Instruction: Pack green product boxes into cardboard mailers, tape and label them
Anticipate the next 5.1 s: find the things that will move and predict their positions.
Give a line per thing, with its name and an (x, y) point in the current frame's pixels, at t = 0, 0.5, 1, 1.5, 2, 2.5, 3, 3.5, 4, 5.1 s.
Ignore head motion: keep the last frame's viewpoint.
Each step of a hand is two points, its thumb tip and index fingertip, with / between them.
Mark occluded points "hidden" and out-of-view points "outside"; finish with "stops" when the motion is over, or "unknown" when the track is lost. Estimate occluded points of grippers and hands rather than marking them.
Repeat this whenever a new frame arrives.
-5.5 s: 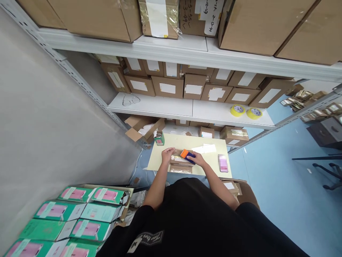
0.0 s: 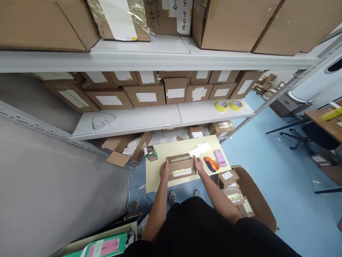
brown cardboard mailer box: (181, 167) (179, 164) (178, 154) (182, 158) (182, 159) (181, 158) (183, 162) (183, 173) (179, 192) (175, 202)
left hand: (170, 163)/(167, 162) (173, 170)/(169, 162) (173, 170)/(166, 159) (168, 162)/(169, 153) (176, 169)/(175, 158) (177, 170)/(175, 165) (180, 173)/(180, 171) (186, 189)/(186, 187) (184, 211)/(183, 207) (180, 227)/(179, 223)
right hand: (194, 156)/(193, 160) (189, 167)/(190, 160) (193, 163)/(192, 156) (198, 154)/(195, 151) (189, 167)/(190, 154) (188, 171)/(185, 151) (194, 168)/(187, 154) (196, 177)/(186, 162) (197, 192)/(185, 178) (183, 172)/(184, 171)

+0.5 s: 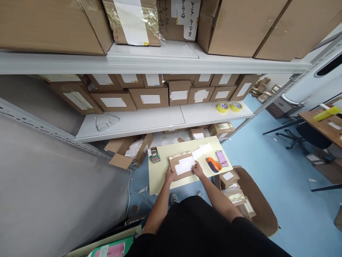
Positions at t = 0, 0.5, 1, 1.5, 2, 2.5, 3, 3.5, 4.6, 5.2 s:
brown cardboard mailer box: (183, 165) (182, 155) (186, 158) (186, 159) (184, 159) (187, 162) (188, 173) (185, 191) (182, 202) (180, 187)
strip of white labels: (202, 151) (202, 151) (202, 151) (202, 151) (202, 151) (202, 151) (202, 151) (202, 151) (202, 151) (203, 142)
left hand: (177, 171)/(173, 162) (177, 171)/(170, 160) (173, 162)/(173, 154) (181, 169)/(179, 158) (181, 171)/(179, 165) (184, 173)/(184, 171) (192, 188)/(191, 186) (191, 210)/(190, 207) (188, 226)/(187, 223) (186, 206)/(185, 205)
right hand: (192, 167)/(194, 160) (197, 163)/(195, 156) (201, 154)/(198, 151) (193, 167)/(193, 154) (192, 171)/(188, 151) (197, 168)/(190, 154) (201, 177)/(190, 162) (203, 191)/(190, 177) (187, 172)/(188, 172) (216, 134)/(216, 134)

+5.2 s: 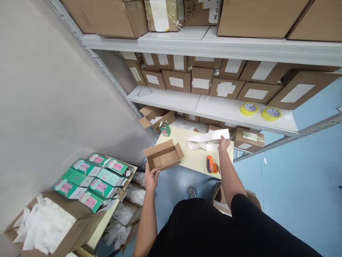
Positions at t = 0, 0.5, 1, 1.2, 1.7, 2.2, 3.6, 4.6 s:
brown cardboard mailer box: (163, 156) (166, 155) (165, 156) (163, 158) (116, 206) outside outside (75, 256)
strip of white labels: (209, 138) (212, 137) (214, 145) (214, 148) stops
bunch of white packing strips: hidden hidden hidden hidden hidden hidden (39, 238) outside
left hand: (159, 170)/(159, 170) (161, 169)/(162, 168) (161, 169)/(161, 169) (158, 174)/(159, 172) (115, 231)/(115, 226) outside outside outside
right hand: (222, 134)/(223, 135) (214, 134)/(216, 135) unknown

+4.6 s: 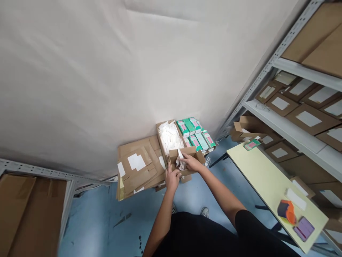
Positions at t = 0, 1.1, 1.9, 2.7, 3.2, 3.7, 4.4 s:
brown cardboard mailer box: (184, 161) (269, 169) (270, 156) (270, 156) (270, 156) (270, 156) (277, 160)
green product box: (252, 144) (252, 144) (252, 144) (252, 136) (275, 145) (268, 159) (272, 163)
bunch of white packing strips: (180, 161) (262, 167) (267, 153) (267, 153) (267, 153) hidden hidden
left hand: (179, 175)/(180, 173) (252, 170)/(254, 170) (256, 143)/(257, 141) (253, 133)/(257, 130) (271, 138)/(272, 134) unknown
right hand: (186, 165)/(178, 160) (286, 180)/(290, 172) (269, 147)/(275, 144) (256, 138)/(257, 134) (290, 150)/(282, 151) (295, 169)/(295, 175) (285, 173)/(290, 170)

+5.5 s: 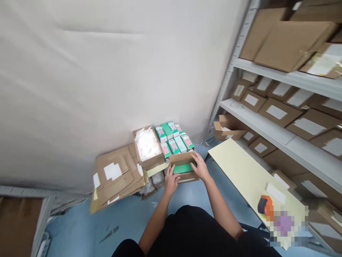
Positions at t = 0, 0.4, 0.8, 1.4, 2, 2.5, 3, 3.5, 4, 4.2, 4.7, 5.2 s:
brown cardboard mailer box: (183, 167) (148, 173) (143, 173) (145, 171) (144, 173) (174, 169) (236, 176) (255, 167) (248, 156) (246, 156) (245, 159) (247, 157)
green product box: (183, 168) (151, 173) (146, 172) (147, 170) (147, 172) (175, 170) (233, 177) (252, 168) (246, 157) stops
small white packing piece: hidden hidden hidden (147, 151) (148, 166) (176, 166) (234, 174) (253, 166) (249, 158) stops
left hand: (178, 177)/(181, 176) (146, 184)/(150, 181) (140, 182)/(144, 181) (142, 181)/(146, 180) (144, 182)/(147, 180) (171, 179)/(174, 178) (222, 179)/(223, 180) (239, 167)/(241, 169) (235, 157)/(239, 153) (234, 153)/(233, 147) (229, 161)/(237, 158) (237, 154)/(238, 149)
right hand: (192, 164)/(190, 155) (155, 161)/(153, 153) (147, 157)/(145, 150) (149, 152)/(146, 154) (155, 167)/(150, 161) (184, 167)/(182, 156) (248, 182)/(255, 172) (266, 180)/(276, 175) (256, 172)/(265, 169) (255, 173)/(265, 173) (248, 168)/(257, 171) (251, 170)/(254, 172)

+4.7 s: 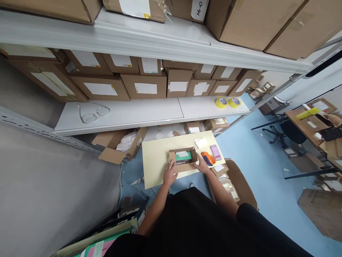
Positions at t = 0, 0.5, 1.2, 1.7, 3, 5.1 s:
orange and blue tape dispenser: (208, 158) (208, 158) (208, 158) (205, 156) (193, 155) (191, 158)
left hand: (176, 173)/(176, 162) (173, 162)/(169, 155) (179, 164)/(176, 158) (181, 165)/(178, 157) (186, 150)/(184, 148) (171, 159)/(172, 161)
right hand: (192, 164)/(194, 154) (193, 159)/(193, 156) (201, 160)/(201, 152) (206, 161)/(206, 158) (195, 160)/(192, 157) (192, 159)/(196, 157)

